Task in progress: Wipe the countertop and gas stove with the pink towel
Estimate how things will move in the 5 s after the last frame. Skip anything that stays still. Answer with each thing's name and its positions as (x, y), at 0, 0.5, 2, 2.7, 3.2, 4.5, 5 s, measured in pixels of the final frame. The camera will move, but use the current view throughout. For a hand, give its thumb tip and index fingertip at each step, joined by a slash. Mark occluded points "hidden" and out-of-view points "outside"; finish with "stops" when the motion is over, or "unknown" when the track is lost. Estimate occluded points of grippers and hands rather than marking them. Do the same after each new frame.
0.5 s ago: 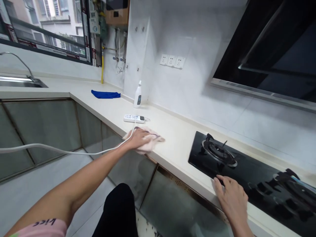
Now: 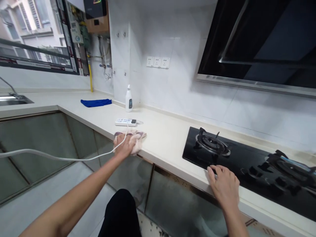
pink towel: (131, 142) (191, 174) (224, 186) (182, 164) (226, 188) outside outside
left hand: (135, 138)/(133, 137) (190, 191)/(192, 173) (225, 191)/(225, 186) (173, 144)/(173, 143) (169, 144)/(168, 144) unknown
right hand: (210, 169)/(210, 168) (212, 171)/(211, 169) (224, 201)/(224, 190) (169, 172)/(174, 155) (218, 197)/(223, 179) outside outside

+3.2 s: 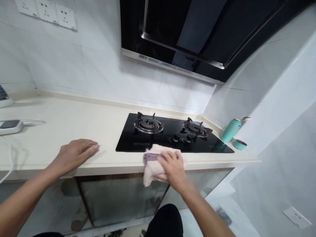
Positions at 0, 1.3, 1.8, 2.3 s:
pink towel: (159, 164) (204, 149) (227, 151) (211, 162)
right hand: (154, 175)/(156, 158) (202, 140)/(204, 136) (225, 142)/(230, 145) (211, 153)/(214, 156)

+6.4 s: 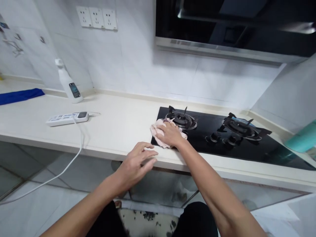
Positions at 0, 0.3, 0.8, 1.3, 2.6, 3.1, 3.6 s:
pink towel: (167, 133) (188, 149) (254, 153) (235, 138) (193, 113) (176, 112) (159, 110)
left hand: (151, 161)/(156, 157) (142, 144)/(142, 140) (138, 141)/(138, 140) (138, 141)/(137, 141) unknown
right hand: (156, 134)/(157, 128) (185, 149)/(180, 144) (252, 146)/(249, 143) (226, 130)/(224, 133) (187, 109)/(188, 104) unknown

